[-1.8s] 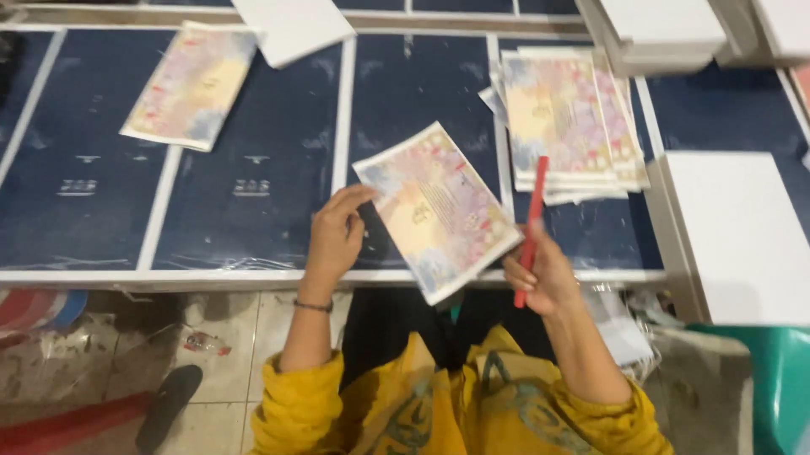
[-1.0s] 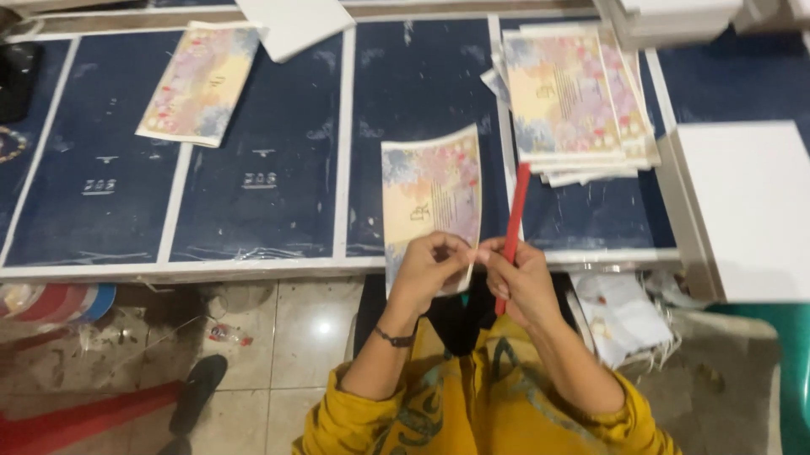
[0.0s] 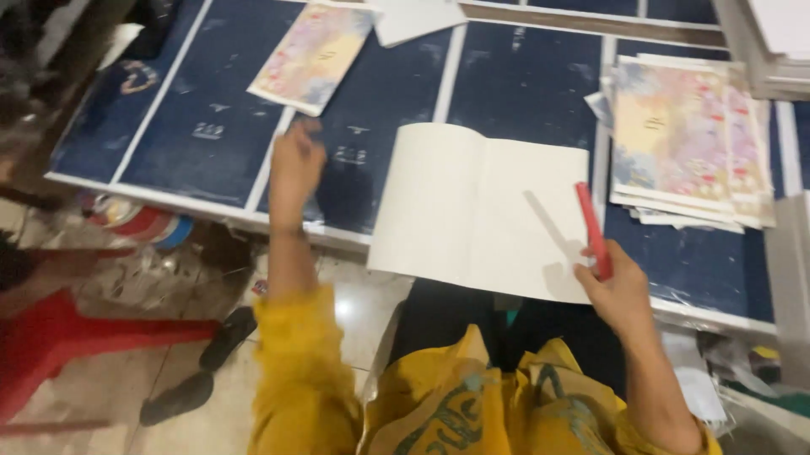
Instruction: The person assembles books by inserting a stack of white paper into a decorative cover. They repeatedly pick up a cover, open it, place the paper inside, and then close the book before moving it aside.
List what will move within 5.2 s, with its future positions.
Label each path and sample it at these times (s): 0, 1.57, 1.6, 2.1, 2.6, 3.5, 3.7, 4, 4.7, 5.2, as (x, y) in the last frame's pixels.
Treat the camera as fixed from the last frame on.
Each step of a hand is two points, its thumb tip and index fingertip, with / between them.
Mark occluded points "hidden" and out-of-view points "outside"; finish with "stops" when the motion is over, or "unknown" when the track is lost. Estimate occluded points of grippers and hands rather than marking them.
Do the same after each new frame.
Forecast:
red folding stick: (596, 240) outside outside outside outside (618, 220) (606, 217) (585, 217) (574, 208) (557, 248)
pastel floral book cover: (478, 212) (488, 215) (488, 215) (488, 215) (488, 215) (461, 206) (468, 206) (469, 209) (468, 203) (523, 212)
white paper insert: outside outside outside outside (696, 254) (535, 219) (530, 219) (519, 222) (518, 216) hidden
left hand: (315, 144)/(315, 124) (329, 185)/(331, 175) (330, 185)/(329, 174) (333, 195)/(341, 186) (433, 235)/(442, 217) (473, 265)/(471, 240) (466, 266)/(471, 236) (466, 264)/(471, 241) (415, 239)/(416, 208) (554, 269)/(540, 233)
right hand: (581, 273)/(588, 257) (747, 260)/(788, 255) (787, 263)/outside outside (737, 292)/(747, 316) (574, 242)/(593, 239) (575, 248)/(596, 242) (562, 251)/(585, 247) (551, 242)/(585, 244) (552, 286)/(567, 245)

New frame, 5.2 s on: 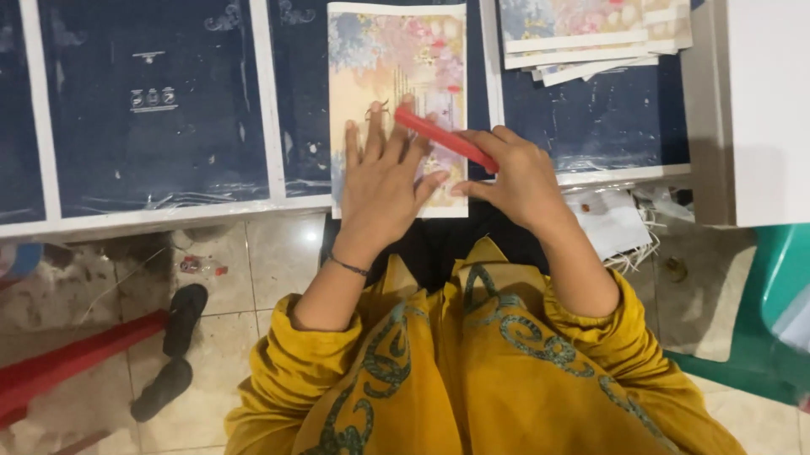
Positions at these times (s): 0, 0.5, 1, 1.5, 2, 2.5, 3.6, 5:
red folding stick: (453, 143) (465, 122) (538, 75) (540, 81) (538, 72) (542, 98) (526, 93) (352, 134)
pastel floral book cover: (399, 111) (400, 108) (391, 128) (391, 128) (391, 128) (391, 128) (391, 128) (394, 117)
left hand: (450, 174)/(429, 131) (444, 171)/(431, 117) outside outside outside outside (249, 96)/(188, 69) (454, 263)/(457, 204)
right hand: (458, 190)/(463, 136) (469, 170)/(474, 127) (518, 121)/(509, 103) (526, 117)/(512, 96) (526, 110)/(511, 93) (533, 115)/(512, 105) (518, 107)/(498, 96) (380, 147)/(406, 137)

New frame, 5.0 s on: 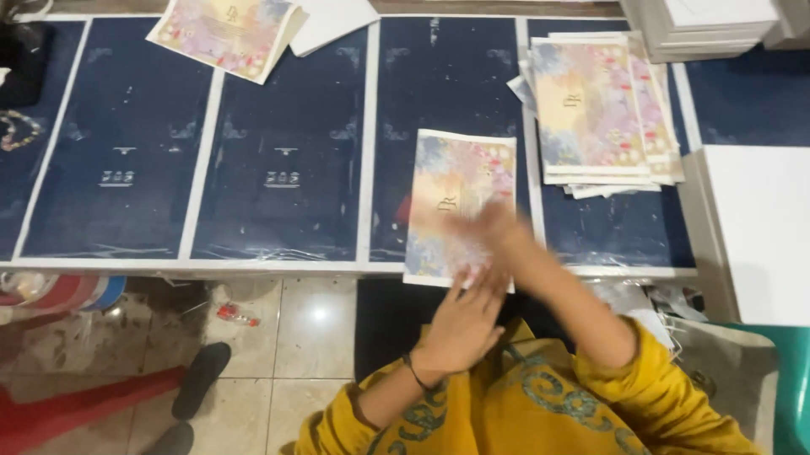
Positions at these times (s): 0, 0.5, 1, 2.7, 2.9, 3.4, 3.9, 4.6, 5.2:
red folding stick: (437, 217) (417, 186) (454, 246) hidden (600, 161) (565, 212) (559, 221) stops
pastel floral book cover: (462, 209) (459, 213) (593, 108) stops
left hand: (501, 332)/(507, 281) (461, 298)/(472, 288) (395, 229)/(388, 209) (362, 207)/(363, 198) (361, 213)/(365, 205) (360, 211)/(362, 204) stops
right hand: (457, 229)/(477, 223) (440, 176)/(435, 199) (462, 247)/(452, 237) (659, 135)/(661, 146) (598, 163)/(585, 148) (551, 208)/(566, 202) (548, 218)/(563, 203) stops

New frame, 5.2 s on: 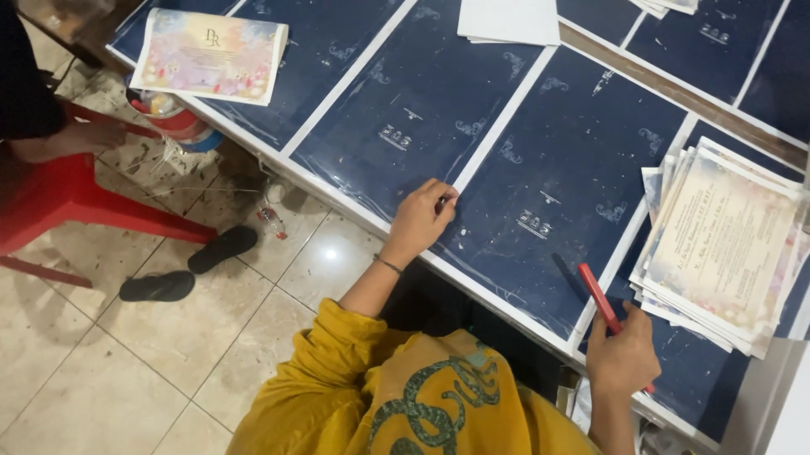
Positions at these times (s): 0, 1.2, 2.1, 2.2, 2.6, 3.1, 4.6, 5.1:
red folding stick: (613, 322) (616, 321) (614, 321) (613, 320) (609, 318) (600, 319) (634, 297) (618, 332)
pastel floral book cover: hidden (232, 38) (250, 52) (248, 51) outside (619, 69) (592, 55) (579, 252)
pastel floral book cover: (209, 57) (209, 57) (221, 56) (228, 55) (516, 44) (670, 127) stops
left hand: (451, 199)/(455, 199) (320, 80)/(326, 62) (227, 40)/(241, 17) (233, 31)/(247, 14) outside (598, 118)/(612, 104) (563, 66)/(562, 42) (532, 262)/(538, 247)
right hand: (604, 310)/(627, 305) (608, 309)/(630, 303) (606, 309)/(629, 304) (604, 310)/(629, 304) (600, 308)/(626, 302) (590, 307)/(617, 299) (626, 281)/(656, 265) (594, 308)/(586, 307)

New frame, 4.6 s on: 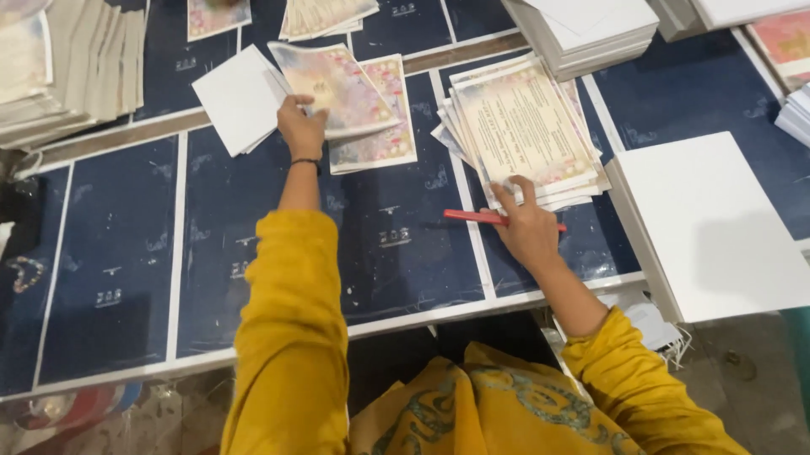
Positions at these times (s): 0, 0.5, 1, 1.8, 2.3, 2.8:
red folding stick: (502, 220) (514, 254) (511, 278) (489, 257) (808, 184) outside
pastel floral book cover: (335, 91) (433, 228) (423, 234) (389, 254) (385, 263) (385, 263)
left hand: (325, 112)/(308, 100) (405, 267)/(398, 253) (469, 282)/(456, 285) (302, 312)/(296, 307) (284, 322)/(278, 318) (289, 313)/(282, 311)
right hand: (489, 213)/(491, 187) (484, 253)/(481, 257) (470, 278)/(469, 278) (491, 287)/(496, 258) (735, 214)/(804, 217) (761, 215)/outside

